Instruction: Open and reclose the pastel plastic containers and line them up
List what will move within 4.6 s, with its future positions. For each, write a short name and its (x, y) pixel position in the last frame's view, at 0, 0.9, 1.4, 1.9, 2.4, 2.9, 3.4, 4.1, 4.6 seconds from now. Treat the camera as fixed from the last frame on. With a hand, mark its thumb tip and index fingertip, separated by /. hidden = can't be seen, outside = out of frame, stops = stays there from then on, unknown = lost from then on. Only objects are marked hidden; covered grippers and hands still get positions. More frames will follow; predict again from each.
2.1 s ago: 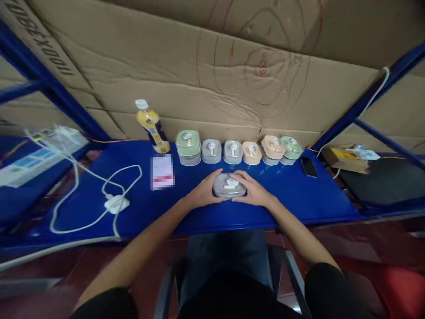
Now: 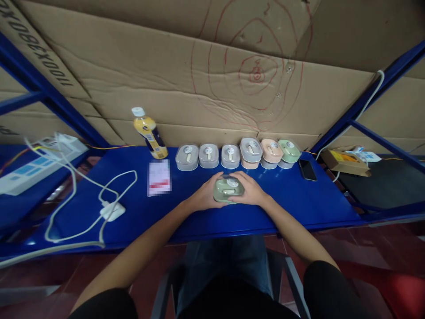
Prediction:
green plastic container: (228, 189) (210, 177) (227, 187) (229, 188) (228, 189) (227, 188) (227, 146) (234, 149) (234, 149)
gray plastic container: (209, 155) (209, 155) (209, 155) (209, 155) (209, 155) (209, 155) (209, 155) (212, 154) (220, 179)
left hand: (226, 205)/(224, 171) (209, 186)/(209, 177) (224, 199)/(223, 175) (226, 202)/(223, 171) (226, 202)/(224, 172) (224, 203)/(222, 173) (235, 153)/(218, 140) (220, 165)/(215, 149) (223, 190)/(220, 179)
right hand: (228, 201)/(228, 175) (245, 179)/(247, 167) (243, 182)/(246, 167) (228, 205)/(224, 177) (227, 206)/(224, 177) (229, 206)/(228, 172) (251, 168)/(246, 169) (246, 173)/(240, 174) (234, 189)/(236, 173)

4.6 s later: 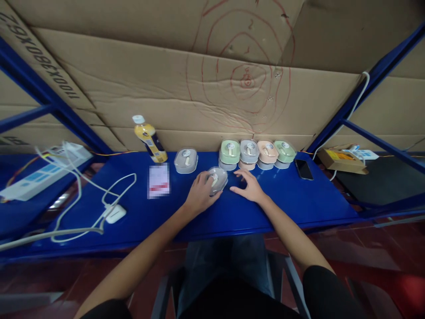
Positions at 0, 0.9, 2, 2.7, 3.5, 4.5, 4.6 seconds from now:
gray plastic container: (216, 180) (222, 185) (217, 183) (217, 182) (221, 187) (207, 165) (209, 162)
left hand: (220, 191)/(217, 180) (217, 198)/(218, 175) (214, 192)/(215, 184) (214, 191)/(212, 173) (218, 202)/(213, 172) (214, 173)/(198, 161) (217, 170)/(202, 159)
right hand: (230, 189)/(232, 174) (232, 192)/(235, 170) (247, 192)/(248, 172) (248, 187)/(252, 170) (223, 199)/(220, 174) (231, 179)/(230, 173) (229, 182)/(228, 175)

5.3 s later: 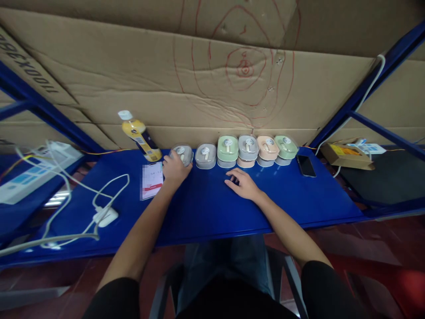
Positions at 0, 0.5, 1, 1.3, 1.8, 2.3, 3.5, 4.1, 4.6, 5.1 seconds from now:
gray plastic container: (248, 147) (248, 147) (248, 147) (248, 147) (248, 147) (248, 147) (248, 147) (239, 146) (223, 147) (223, 147)
green plastic container: (228, 147) (228, 147) (228, 147) (228, 147) (228, 147) (228, 147) (228, 147) (218, 147) (201, 148) (201, 148)
gray plastic container: (206, 156) (206, 156) (206, 156) (206, 156) (206, 156) (206, 156) (206, 156) (201, 165) (181, 166) (181, 166)
gray plastic container: (183, 155) (216, 181) (224, 187) (226, 186) (201, 178) (225, 187) (202, 147) (196, 149) (179, 148) (178, 149)
green plastic container: (286, 146) (286, 146) (286, 146) (286, 146) (286, 146) (286, 146) (284, 146) (275, 146) (264, 145) (277, 136)
gray plastic container: (284, 161) (284, 161) (284, 161) (284, 161) (284, 161) (284, 161) (284, 161) (274, 161) (257, 157) (257, 157)
peach plastic container: (268, 147) (268, 147) (268, 147) (268, 147) (268, 147) (268, 147) (268, 147) (259, 147) (243, 148) (243, 148)
gray plastic container: (226, 164) (226, 164) (226, 164) (226, 164) (226, 164) (226, 164) (226, 164) (218, 164) (202, 165) (202, 165)
peach plastic container: (246, 163) (246, 163) (246, 163) (246, 163) (246, 163) (246, 163) (246, 163) (238, 164) (223, 164) (223, 164)
gray plastic container: (266, 163) (266, 163) (266, 163) (266, 163) (266, 163) (266, 163) (266, 163) (257, 163) (243, 164) (243, 164)
left hand: (192, 164)/(174, 153) (213, 195)/(215, 169) (219, 201)/(217, 171) (220, 200)/(226, 189) (198, 189)/(200, 180) (221, 202)/(220, 174) (209, 155)/(188, 142) (195, 151)/(182, 145) (179, 150)/(162, 146) (192, 158)/(175, 144)
right hand: (226, 182)/(225, 176) (222, 192)/(228, 164) (224, 195)/(226, 171) (245, 177)/(249, 164) (244, 182)/(250, 166) (231, 197)/(231, 171) (296, 141)/(299, 141) (286, 145)/(282, 144) (257, 153)/(275, 141) (270, 147)/(290, 134)

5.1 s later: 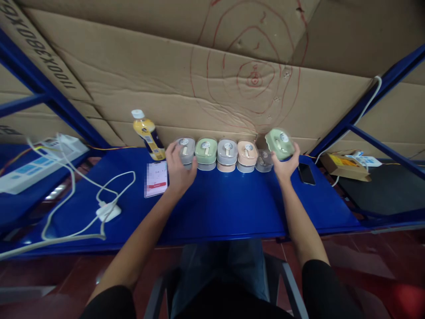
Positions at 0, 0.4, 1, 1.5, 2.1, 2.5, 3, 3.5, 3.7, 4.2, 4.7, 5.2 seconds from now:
green plastic container: (280, 144) (225, 187) (225, 187) (220, 181) (223, 184) (226, 186) (227, 190) (226, 193) (231, 195) (284, 183) (281, 160) (278, 159)
left hand: (198, 159)/(183, 145) (222, 202)/(221, 169) (224, 204)/(219, 171) (217, 191)/(218, 182) (222, 196)/(219, 173) (227, 200)/(221, 169) (226, 204)/(225, 174) (225, 206)/(227, 178) (226, 205)/(227, 180) (223, 197)/(227, 187) stops
right hand: (273, 153)/(293, 142) (233, 200)/(230, 176) (227, 197)/(228, 175) (243, 181)/(245, 166) (238, 189)/(238, 167) (226, 199)/(221, 176) (225, 202)/(223, 178) (225, 205)/(227, 183) (231, 208)/(233, 187) (283, 189)/(294, 180) (277, 165)/(288, 158) (278, 165)/(292, 155)

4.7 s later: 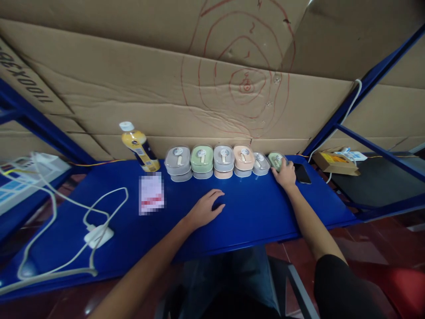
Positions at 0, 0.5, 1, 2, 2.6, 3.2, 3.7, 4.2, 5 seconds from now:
gray plastic container: (261, 164) (261, 164) (260, 167) (226, 195) (221, 188) (214, 186) (223, 191) (228, 196) (263, 174)
left hand: (223, 204)/(226, 195) (223, 204)/(226, 195) (223, 204)/(227, 196) (224, 212)/(221, 180) (219, 200)/(220, 192) (212, 196)/(211, 188) (221, 206)/(220, 181) (226, 213)/(222, 179) (224, 205)/(225, 183)
right hand: (272, 166)/(282, 158) (274, 167)/(286, 156) (256, 173)/(261, 168) (228, 212)/(224, 184) (246, 193)/(242, 173) (248, 198)/(244, 176) (240, 202)/(233, 175) (232, 210)/(223, 186) (261, 183)/(274, 169)

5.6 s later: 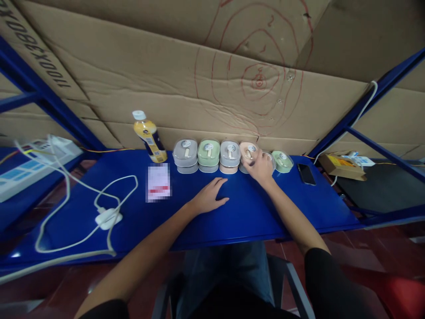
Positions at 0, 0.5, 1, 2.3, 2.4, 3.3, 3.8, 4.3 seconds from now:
peach plastic container: (249, 152) (256, 157) (232, 191) (226, 181) (231, 185) (235, 190) (285, 151) (283, 153)
left hand: (228, 198)/(230, 179) (229, 197)/(225, 174) (228, 206)/(225, 175) (223, 192)/(224, 176) (228, 197)/(226, 174) (230, 205)/(228, 175) (229, 198)/(227, 175) (229, 198)/(228, 178)
right hand: (245, 161)/(258, 150) (258, 171)/(266, 150) (240, 211)/(233, 177) (245, 183)/(247, 166) (240, 190)/(242, 169) (237, 207)/(233, 178) (278, 155)/(295, 147) (276, 154)/(286, 145)

